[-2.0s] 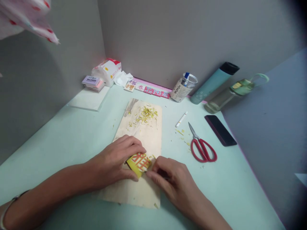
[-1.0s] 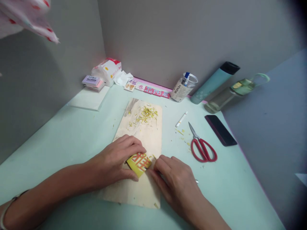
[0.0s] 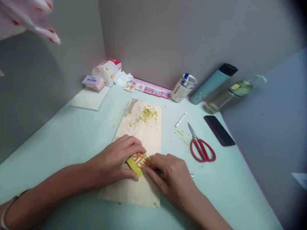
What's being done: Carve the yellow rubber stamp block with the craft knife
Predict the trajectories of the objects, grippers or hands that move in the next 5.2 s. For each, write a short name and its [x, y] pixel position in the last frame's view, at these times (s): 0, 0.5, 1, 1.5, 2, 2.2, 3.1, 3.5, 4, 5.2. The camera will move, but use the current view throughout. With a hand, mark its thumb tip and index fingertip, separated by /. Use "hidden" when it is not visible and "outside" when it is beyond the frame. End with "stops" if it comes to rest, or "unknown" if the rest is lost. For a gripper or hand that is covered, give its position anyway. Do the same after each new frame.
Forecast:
yellow rubber stamp block: [139, 164] [138, 163] [139, 164] [136, 152] [131, 161] [124, 170] [120, 176] [130, 182] [134, 180] [133, 181]
silver craft knife: [161, 172] [159, 172] [162, 180] [169, 166] [174, 171] [181, 222] [155, 175] [160, 177] [158, 174] [158, 174]
left hand: [135, 176]/[145, 156] [135, 178]/[144, 157] [136, 176]/[145, 156] [135, 158]/[138, 142] [133, 161]/[133, 145] [133, 162]/[125, 140] [131, 163]/[132, 140] [130, 154]/[133, 141] [127, 145]/[133, 139] [127, 147]/[132, 139]
right hand: [146, 167]/[152, 174] [147, 168]/[158, 176] [146, 177]/[160, 184] [166, 164]/[161, 164] [163, 169]/[160, 159] [157, 225]/[140, 205] [134, 168]/[139, 161] [139, 179]/[140, 166] [141, 175]/[137, 159] [142, 173]/[138, 160]

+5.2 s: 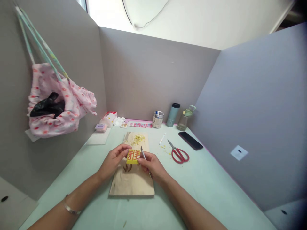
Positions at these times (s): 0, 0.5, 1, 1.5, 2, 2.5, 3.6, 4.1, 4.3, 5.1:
yellow rubber stamp block: [133, 157] [133, 157] [133, 157] [133, 157] [133, 162] [129, 161] stops
silver craft knife: [146, 161] [146, 161] [145, 160] [145, 160] [148, 159] [137, 162] [131, 158] [132, 158] stops
left hand: [129, 149]/[131, 149] [130, 150]/[131, 150] [129, 150]/[131, 150] [130, 150]/[132, 151] [134, 157]/[134, 153] [133, 154]/[135, 154] [129, 151]/[129, 151] [127, 148]/[130, 151] [127, 149]/[129, 154] [133, 152]/[136, 157]
right hand: [137, 159]/[136, 159] [137, 160]/[136, 159] [137, 160]/[136, 159] [137, 160]/[136, 160] [144, 150]/[140, 152] [132, 161]/[133, 169] [132, 162]/[130, 174] [132, 162]/[131, 170] [133, 163]/[129, 174] [131, 164]/[130, 165]

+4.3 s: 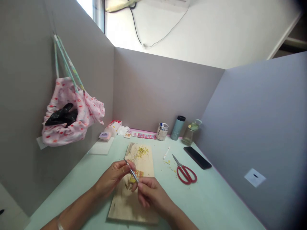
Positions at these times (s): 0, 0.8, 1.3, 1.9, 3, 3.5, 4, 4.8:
silver craft knife: [135, 176] [137, 176] [139, 177] [139, 177] [137, 183] [138, 188] [139, 192] [142, 180]
left hand: [132, 165]/[133, 169] [138, 168]/[140, 173] [138, 167]/[141, 172] [137, 169]/[141, 171] [137, 171]/[137, 170] [140, 174]/[140, 174] [141, 175]/[140, 176] [138, 171]/[140, 170]
right hand: [137, 180]/[131, 193] [135, 182]/[133, 182] [137, 178]/[135, 186] [137, 179]/[136, 189] [135, 182]/[135, 187] [136, 184]/[134, 188] [136, 185]/[136, 188] [139, 175]/[136, 183]

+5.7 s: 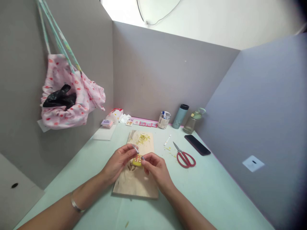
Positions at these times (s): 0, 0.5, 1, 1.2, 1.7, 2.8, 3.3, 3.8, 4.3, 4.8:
left hand: [137, 150]/[137, 150] [137, 149]/[138, 149] [137, 149]/[139, 147] [137, 150]/[139, 147] [141, 155]/[141, 155] [142, 157]/[142, 156] [138, 152]/[139, 153] stops
right hand: [141, 160]/[142, 162] [142, 158]/[141, 160] [142, 159]/[139, 161] [143, 157]/[139, 162] [141, 160]/[142, 166] [141, 161]/[143, 168] [141, 160]/[138, 170] [141, 162]/[144, 163] [145, 160]/[143, 161] [144, 158]/[142, 164]

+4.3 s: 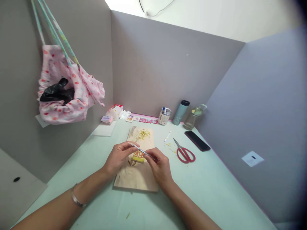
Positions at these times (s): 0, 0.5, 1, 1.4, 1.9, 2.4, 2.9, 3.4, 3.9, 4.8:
left hand: [139, 148]/[138, 148] [138, 148]/[138, 149] [139, 147]/[138, 147] [139, 148]/[138, 147] [139, 148]/[137, 147] [138, 148]/[137, 148] [138, 146]/[139, 145] [136, 143]/[136, 144] [138, 146]/[139, 146] [139, 146]/[140, 147]

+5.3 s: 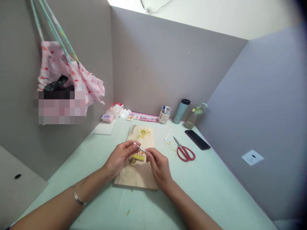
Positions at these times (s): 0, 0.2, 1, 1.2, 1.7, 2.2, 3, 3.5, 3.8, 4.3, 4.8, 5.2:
right hand: [147, 152]/[143, 155] [145, 153]/[145, 154] [145, 152]/[144, 156] [146, 152]/[144, 155] [144, 150]/[144, 163] [142, 153]/[144, 155] [143, 151]/[143, 157] [142, 152]/[144, 158] [142, 152]/[141, 159] [141, 154]/[140, 158] [141, 153]/[140, 157] [143, 151]/[139, 160]

